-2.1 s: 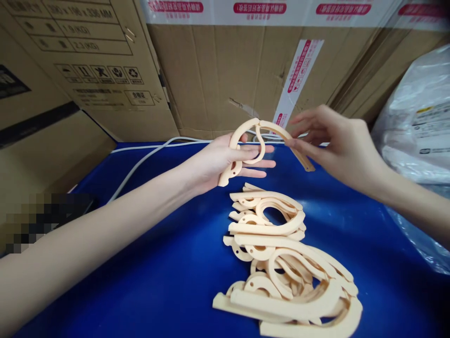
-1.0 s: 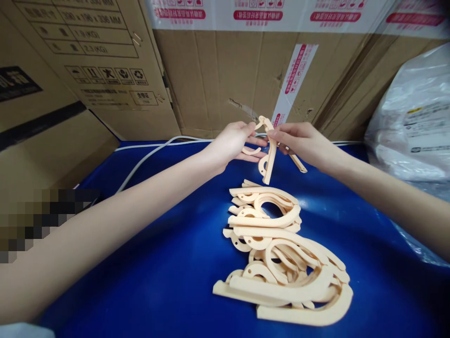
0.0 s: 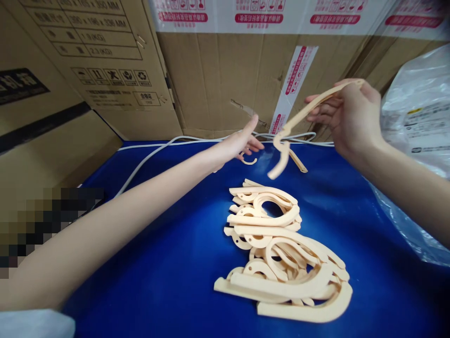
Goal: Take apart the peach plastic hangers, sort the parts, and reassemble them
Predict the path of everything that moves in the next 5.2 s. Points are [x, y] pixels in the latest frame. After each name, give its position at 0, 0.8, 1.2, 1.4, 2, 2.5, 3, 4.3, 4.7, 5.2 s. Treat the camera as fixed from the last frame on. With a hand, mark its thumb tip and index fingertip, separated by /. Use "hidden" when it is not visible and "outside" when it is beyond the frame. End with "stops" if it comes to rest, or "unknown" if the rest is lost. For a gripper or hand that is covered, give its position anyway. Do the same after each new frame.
peach hanger arm: [318, 100] [278, 141] [296, 131] [315, 120] [297, 155] [293, 153] [297, 157] stops
peach hanger end piece: [281, 158] [251, 137] [242, 127] [212, 146] [212, 145] [207, 148] [207, 153] [207, 153] hidden hidden
peach hanger end piece: hidden hidden hidden hidden hidden hidden [241, 191] [209, 145] [208, 147] [208, 149]
peach hanger arm: [276, 192] [276, 192] [276, 192] [276, 192] [276, 192] [276, 192] [274, 192] [333, 124] [306, 105] [280, 133]
peach hanger arm: hidden hidden hidden hidden hidden hidden hidden [363, 162] [252, 130] [243, 132]
peach hanger hook: hidden hidden hidden hidden hidden hidden hidden [432, 92] [273, 142] [262, 145]
peach hanger end piece: hidden hidden hidden hidden hidden hidden hidden [383, 207] [233, 156] [233, 164]
left hand: [260, 125]/[260, 148] [249, 127]/[252, 142] [239, 128]/[241, 141] [216, 132]/[217, 142] [231, 156]/[218, 144] [216, 156]/[213, 147] [245, 197]/[239, 187] [222, 147]/[213, 149] [248, 122]/[262, 145] [266, 153]/[274, 139]
right hand: [329, 97]/[335, 88] [269, 135]/[272, 150] [288, 126]/[288, 133] [307, 132]/[310, 129] [305, 156]/[293, 152] [289, 160]/[292, 151] [261, 188]/[257, 181] [304, 102]/[288, 115] [321, 106]/[328, 100] [282, 139]/[277, 133]

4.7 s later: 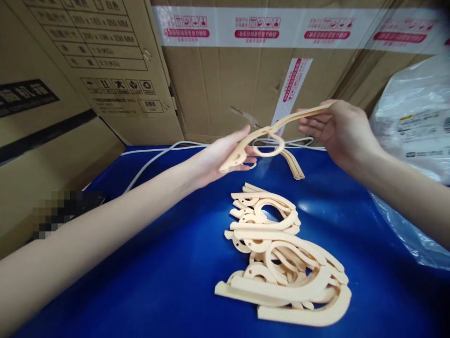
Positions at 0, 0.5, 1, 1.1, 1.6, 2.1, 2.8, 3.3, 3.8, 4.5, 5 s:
peach hanger arm: [302, 114] [278, 139] [308, 147] [304, 139] [297, 160] [295, 164] stops
peach hanger arm: [252, 136] [242, 138] [248, 151] [237, 143] [231, 154] [262, 148] [303, 153] [316, 120] [269, 136] [306, 154] [298, 164]
peach hanger hook: [271, 147] [261, 150] hidden hidden hidden [244, 157] [264, 157] [250, 163] stops
peach hanger end piece: [233, 161] [233, 168] [227, 171] [226, 172] [219, 175] [250, 175] [370, 191] [299, 179] [233, 155] [212, 161] [213, 161]
left hand: [247, 129]/[261, 150] [264, 159]/[272, 145] [252, 175]/[251, 165] [250, 161]/[244, 157] [248, 126]/[242, 153] [261, 133]/[260, 152] [263, 140]/[259, 153] [259, 136]/[255, 157] [254, 132]/[255, 144] [228, 153]/[224, 149] [227, 165]/[227, 152]
right hand: [317, 114]/[323, 109] [280, 144]/[276, 139] [300, 141]/[296, 152] [305, 143]/[304, 150] [282, 159]/[295, 151] [272, 140]/[275, 155] [287, 134]/[287, 146] [319, 115]/[317, 110] [270, 140]/[270, 145] [305, 156]/[305, 155] [306, 165]/[294, 166]

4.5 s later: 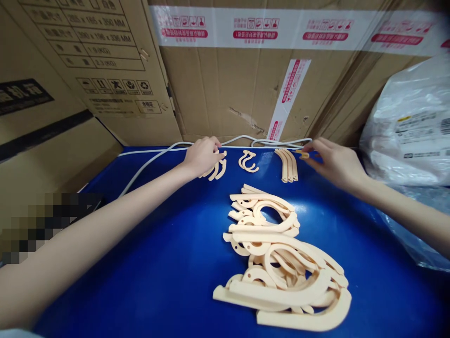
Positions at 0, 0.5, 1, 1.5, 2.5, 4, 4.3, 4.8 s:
peach hanger arm: [305, 155] [298, 165] hidden hidden [299, 167] stops
peach hanger end piece: hidden hidden [250, 191] [273, 141] [211, 162] hidden hidden hidden
peach hanger arm: hidden hidden [279, 193] [278, 114] [304, 139] [309, 151] [306, 161] [301, 166]
peach hanger arm: hidden hidden hidden [313, 174] [323, 172] [253, 155] [256, 147] [254, 146]
peach hanger end piece: hidden hidden hidden [290, 194] [326, 207] hidden hidden hidden
left hand: [226, 154]/[223, 150] [226, 166]/[226, 153] [251, 178]/[247, 171] [265, 116]/[267, 130] [225, 149]/[218, 151] [246, 169]/[253, 165] [252, 158]/[251, 152] [251, 160]/[250, 157]
right hand: [304, 157]/[304, 156] [305, 166]/[294, 167] [269, 190]/[270, 192] [288, 118]/[288, 114] [295, 127]/[285, 136] [290, 144]/[293, 154] [293, 145]/[300, 152] [277, 158]/[299, 148]

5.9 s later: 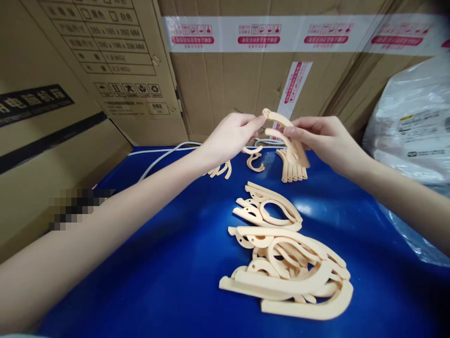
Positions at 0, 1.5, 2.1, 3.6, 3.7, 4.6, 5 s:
peach hanger arm: [283, 121] [283, 132] [280, 142] [307, 163] stops
peach hanger hook: [253, 144] [259, 162] stops
peach hanger end piece: [283, 140] [238, 153] [236, 150] hidden hidden hidden hidden
peach hanger end piece: [245, 235] [245, 235] [245, 235] [245, 235] [251, 223] [233, 151] [210, 158]
peach hanger arm: [295, 238] [295, 238] [295, 238] [285, 235] [288, 229] [313, 148] [327, 133]
peach hanger arm: hidden hidden hidden hidden hidden [328, 187] [330, 174]
peach hanger hook: hidden hidden hidden hidden hidden [406, 147] [413, 135]
peach hanger end piece: hidden hidden hidden hidden hidden [332, 220] [320, 213]
left hand: [267, 116]/[256, 141] [257, 139]/[263, 143] [246, 130]/[246, 146] [247, 171]/[249, 162] [253, 174]/[253, 172] [235, 135]/[230, 147] [222, 146]/[216, 144]
right hand: [283, 131]/[279, 137] [286, 137]/[287, 132] [276, 133]/[269, 144] [268, 239]/[266, 228] [268, 223]/[269, 224] [298, 130]/[292, 144] [315, 111]/[298, 117]

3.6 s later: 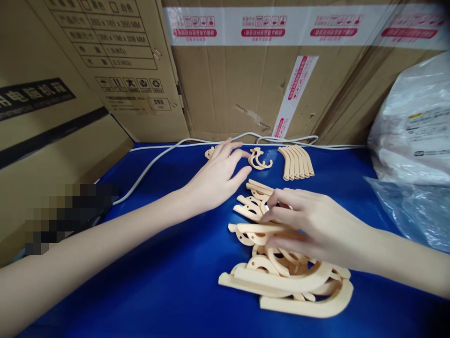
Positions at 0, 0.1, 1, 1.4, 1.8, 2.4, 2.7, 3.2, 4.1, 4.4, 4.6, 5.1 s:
peach hanger end piece: [245, 232] [251, 220] [234, 148] [211, 155] hidden hidden hidden hidden hidden hidden hidden hidden
peach hanger arm: [285, 233] [288, 226] [316, 145] [331, 130] [299, 122] [286, 145] [325, 145] [314, 155] [311, 163] [311, 163] hidden hidden
peach hanger arm: hidden hidden [330, 185] [333, 172] [242, 136] [254, 149] [260, 159] [303, 169] [299, 171] [299, 170] [292, 144] [280, 140]
peach hanger hook: hidden hidden [414, 145] [422, 133] [259, 150] [268, 163] hidden hidden hidden hidden hidden [257, 155]
peach hanger end piece: hidden hidden [333, 218] [321, 212] [229, 169] [239, 183] hidden hidden hidden hidden hidden [282, 175]
left hand: [248, 168]/[250, 159] [254, 171]/[254, 170] [237, 131]/[231, 144] [223, 142]/[217, 141] [266, 153]/[267, 151] [268, 176]/[282, 169] [255, 176]/[262, 171] [289, 177]/[295, 170] [283, 179]/[293, 169] [290, 182]/[292, 167] [306, 147]/[290, 152] [265, 125]/[257, 150]
right hand: [268, 236]/[266, 225] [268, 221]/[270, 222] [301, 126]/[294, 141] [319, 106]/[302, 113] [306, 130]/[325, 120] [283, 149]/[271, 147] [303, 134]/[305, 145] [302, 148]/[313, 152] [310, 167]/[313, 164] [311, 167]/[314, 161] [309, 149]/[306, 160] [280, 145]/[280, 150]

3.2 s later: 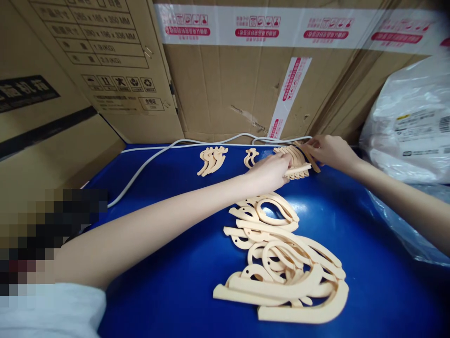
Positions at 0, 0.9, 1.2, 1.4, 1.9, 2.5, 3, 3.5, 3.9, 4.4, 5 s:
peach hanger arm: [309, 156] [306, 163] [306, 164] hidden hidden hidden hidden [310, 167] stops
peach hanger arm: [298, 170] [294, 173] [294, 171] [287, 146] [276, 142] [288, 155] [313, 143] [277, 139] [274, 155] [321, 155] hidden
peach hanger end piece: hidden hidden hidden hidden [278, 176] [310, 170] [330, 144] [240, 163] [248, 142] [215, 154] hidden
left hand: [285, 178]/[291, 171] [279, 180]/[288, 170] [286, 183]/[288, 168] [301, 149]/[285, 153] [260, 127]/[253, 152] [256, 142]/[248, 152] [253, 147]/[246, 152] [252, 147]/[255, 153] [247, 145]/[245, 151] [223, 158]/[224, 151] [258, 189]/[254, 189]
right hand: [297, 149]/[308, 153] [306, 168]/[308, 164] [306, 167]/[309, 162] [304, 151]/[301, 162] [276, 147]/[276, 152] [278, 147]/[277, 158] [306, 126]/[296, 133] [287, 142]/[284, 140] unknown

